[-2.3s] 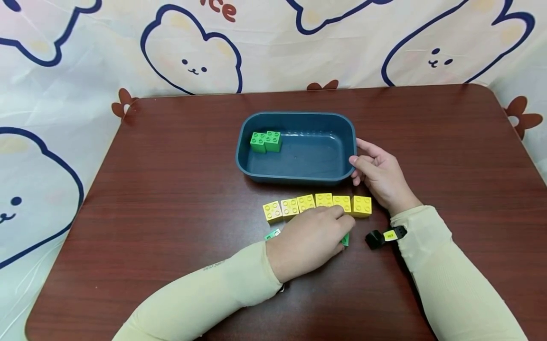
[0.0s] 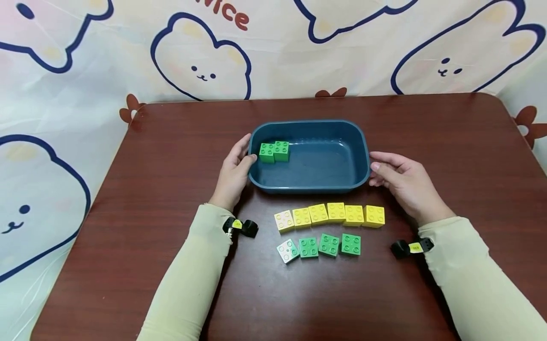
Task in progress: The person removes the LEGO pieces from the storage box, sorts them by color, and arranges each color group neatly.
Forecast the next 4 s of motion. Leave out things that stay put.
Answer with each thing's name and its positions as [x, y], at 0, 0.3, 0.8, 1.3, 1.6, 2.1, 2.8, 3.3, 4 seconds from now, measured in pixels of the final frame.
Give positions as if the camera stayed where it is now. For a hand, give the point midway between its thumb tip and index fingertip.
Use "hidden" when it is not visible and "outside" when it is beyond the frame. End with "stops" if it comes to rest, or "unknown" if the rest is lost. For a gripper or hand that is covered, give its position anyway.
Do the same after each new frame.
green LEGO brick: [281, 151] [281, 151] [281, 151] [281, 151] [281, 151] [280, 151] [280, 153] [281, 152] [293, 151]
right hand: [365, 158] [370, 153] [319, 139] [284, 141] [277, 143] [276, 147] [275, 151] [276, 150] [287, 149]

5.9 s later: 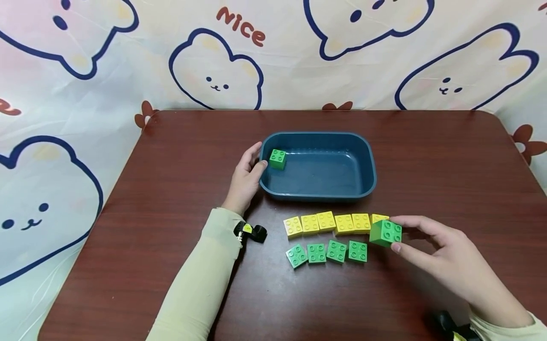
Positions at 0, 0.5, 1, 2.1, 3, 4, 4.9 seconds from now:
green LEGO brick: [385, 233] [382, 246] [379, 250] stops
right hand: [383, 234] [379, 246] [373, 250] [381, 246] [344, 185] [287, 143] [274, 154]

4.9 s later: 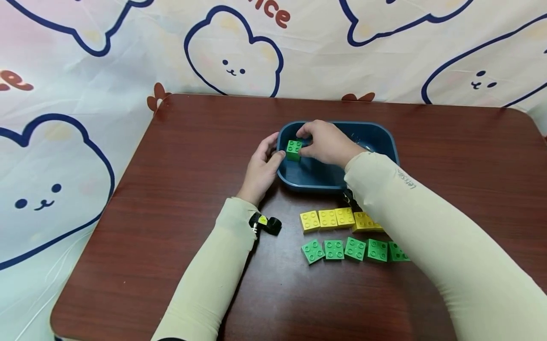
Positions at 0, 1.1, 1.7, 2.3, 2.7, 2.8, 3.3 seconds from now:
green LEGO brick: [294, 151] [304, 148] [318, 150] [344, 174] [361, 200] [367, 205] hidden
right hand: [292, 145] [301, 144] [315, 149] [343, 175] [361, 202] [367, 208] unknown

